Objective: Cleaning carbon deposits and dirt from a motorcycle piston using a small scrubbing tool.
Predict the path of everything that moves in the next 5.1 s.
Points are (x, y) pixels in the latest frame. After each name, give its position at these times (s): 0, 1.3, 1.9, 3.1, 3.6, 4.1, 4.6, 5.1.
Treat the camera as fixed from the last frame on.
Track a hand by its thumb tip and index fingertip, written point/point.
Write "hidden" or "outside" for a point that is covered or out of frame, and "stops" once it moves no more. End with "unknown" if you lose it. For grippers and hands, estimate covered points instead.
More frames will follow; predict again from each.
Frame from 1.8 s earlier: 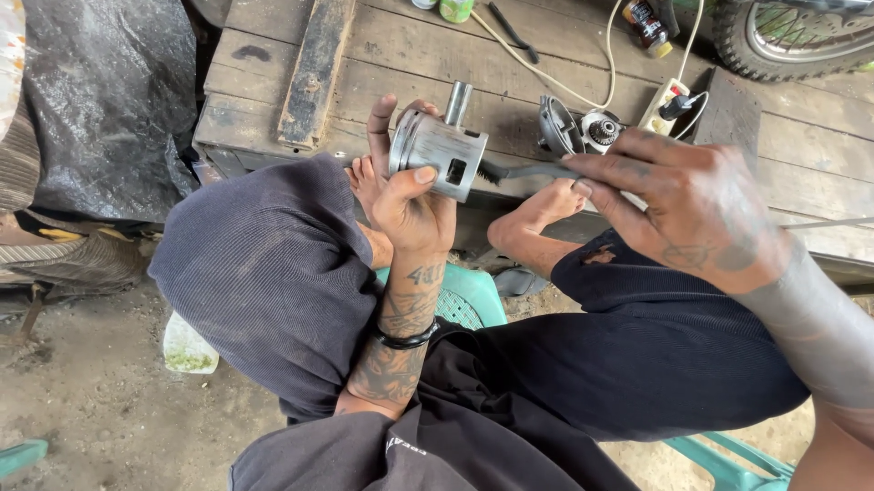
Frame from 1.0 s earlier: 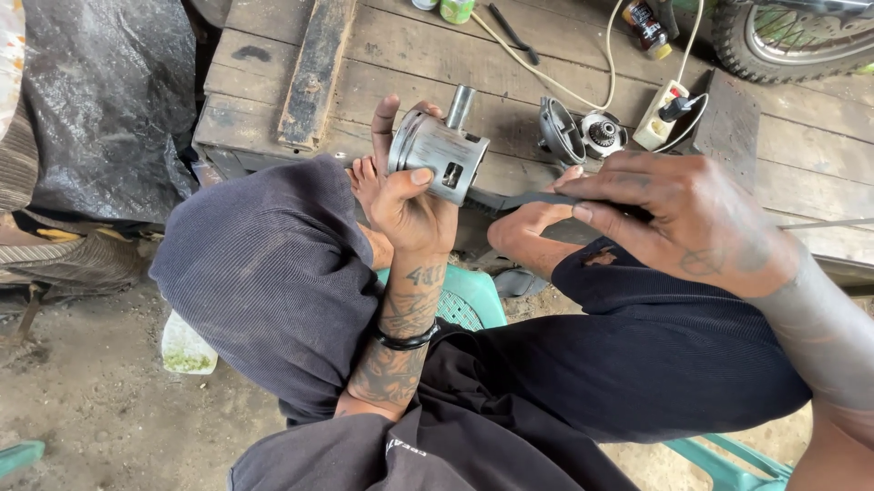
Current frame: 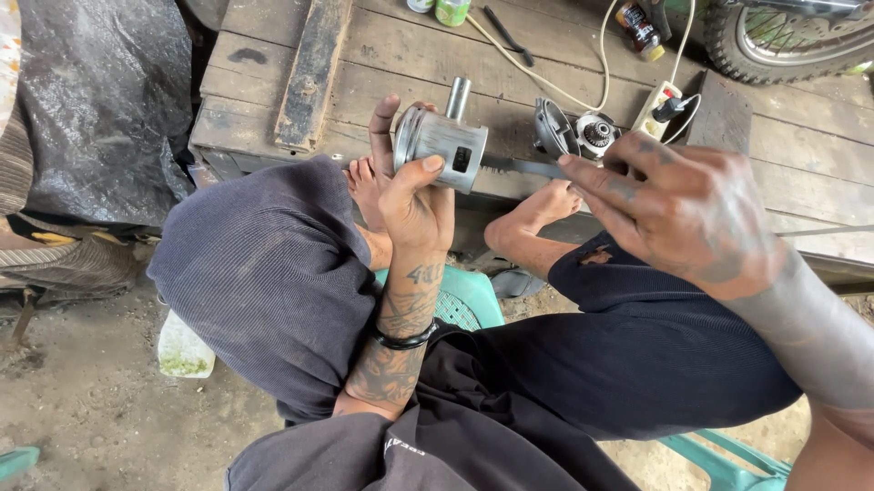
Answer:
silver piston with wrist pin: (440, 149) (437, 157) (435, 157) (433, 212) (434, 222) (445, 207) (393, 194) (397, 195)
small black wire brush: (549, 169) (543, 198) (543, 200) (619, 197) (608, 233) (548, 240) (549, 217) (506, 246)
left hand: (433, 168)/(393, 101) (419, 180)/(393, 107) (419, 180)/(387, 104) (402, 248)/(389, 130) (401, 259)/(394, 143) (424, 241)/(401, 141) (373, 233)/(337, 132) (380, 233)/(343, 147)
right hand: (587, 176)/(570, 159) (585, 208)/(559, 188) (580, 212)/(556, 191) (653, 208)/(652, 186) (643, 241)/(649, 234) (598, 271)/(552, 235) (627, 247)/(572, 209) (566, 277)/(513, 242)

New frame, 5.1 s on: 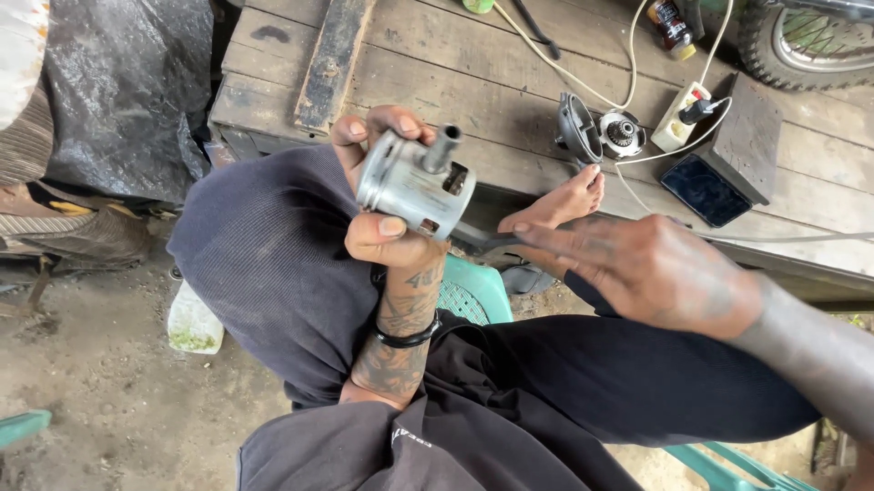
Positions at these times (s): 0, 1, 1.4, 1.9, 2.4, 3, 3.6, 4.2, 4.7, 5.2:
silver piston with wrist pin: (415, 184) (411, 201) (456, 187) (521, 157) (471, 133) (460, 11) (464, 55) (477, 53) (468, 71) (463, 66)
small black wire brush: (522, 240) (597, 184) (669, 110) (754, 86) (623, 66) (575, 85) (539, 103) (521, 95) (526, 84) (515, 94)
left hand: (396, 222)/(363, 133) (376, 238)/(359, 125) (419, 220)/(415, 93) (482, 179)/(501, 103) (428, 154)/(440, 73) (429, 3)/outside (425, 35)/(442, 22) (446, 29)/(453, 16) (438, 45)/(446, 33) (434, 42)/(441, 29)
right hand: (581, 273)/(529, 236) (646, 203)/(614, 175) (704, 142)/(701, 104) (756, 116)/(756, 90) (634, 71)/(628, 106) (574, 84)/(582, 106) (553, 111)/(548, 97) (532, 105)/(531, 98) (550, 100)/(539, 75) (534, 106)/(520, 95)

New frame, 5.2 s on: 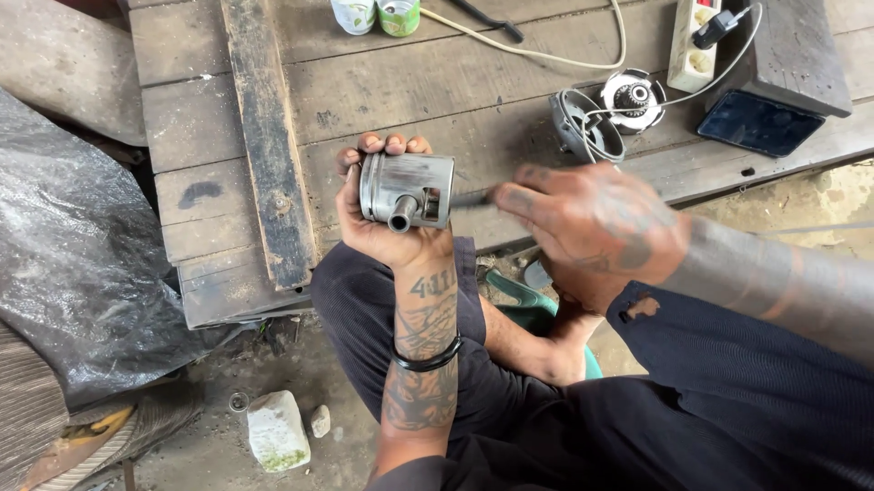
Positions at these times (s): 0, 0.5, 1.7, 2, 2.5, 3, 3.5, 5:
silver piston with wrist pin: (407, 190) (400, 194) (393, 200) (398, 201) (408, 192) (411, 182) (415, 182) (401, 191)
small black wire brush: (492, 196) (487, 177) (504, 170) (470, 215) (497, 166) (492, 188) (496, 162) (508, 156)
left hand: (354, 176)/(355, 161) (345, 180)/(345, 163) (338, 188)/(339, 167) (344, 185)/(345, 168) (355, 173)/(356, 165) (362, 162)/(364, 155) (368, 168)/(368, 153) (350, 181)/(349, 164)
right hand: (523, 204)/(498, 195) (539, 188)/(502, 164) (529, 186)/(512, 160) (499, 220)/(482, 206) (535, 195)/(514, 147) (534, 201)/(515, 186) (529, 165)/(509, 151) (531, 159)/(526, 157)

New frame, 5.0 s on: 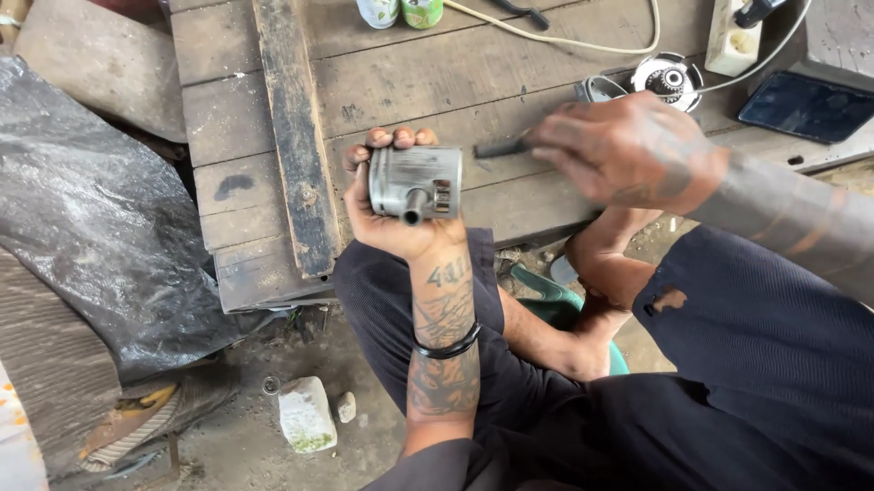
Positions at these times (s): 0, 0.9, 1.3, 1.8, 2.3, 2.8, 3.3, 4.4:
silver piston with wrist pin: (415, 181) (412, 177) (421, 174) (415, 173) (406, 167) (402, 147) (440, 146) (456, 171)
small black wire brush: (526, 143) (508, 161) (500, 163) (491, 170) (561, 117) (540, 159) (522, 178) (546, 167)
left hand: (365, 173)/(363, 156) (362, 167)/(363, 154) (372, 163)/(371, 151) (366, 161)/(363, 148) (356, 155)/(363, 137) (336, 143)/(352, 112) (386, 122)/(387, 104) (410, 164)/(410, 139)
right hand: (550, 145)/(545, 143) (549, 157)/(523, 144) (549, 171)/(521, 164) (533, 171)/(504, 168) (575, 126)/(584, 112) (535, 177)/(523, 155) (528, 198)/(517, 172) (540, 184)/(536, 170)

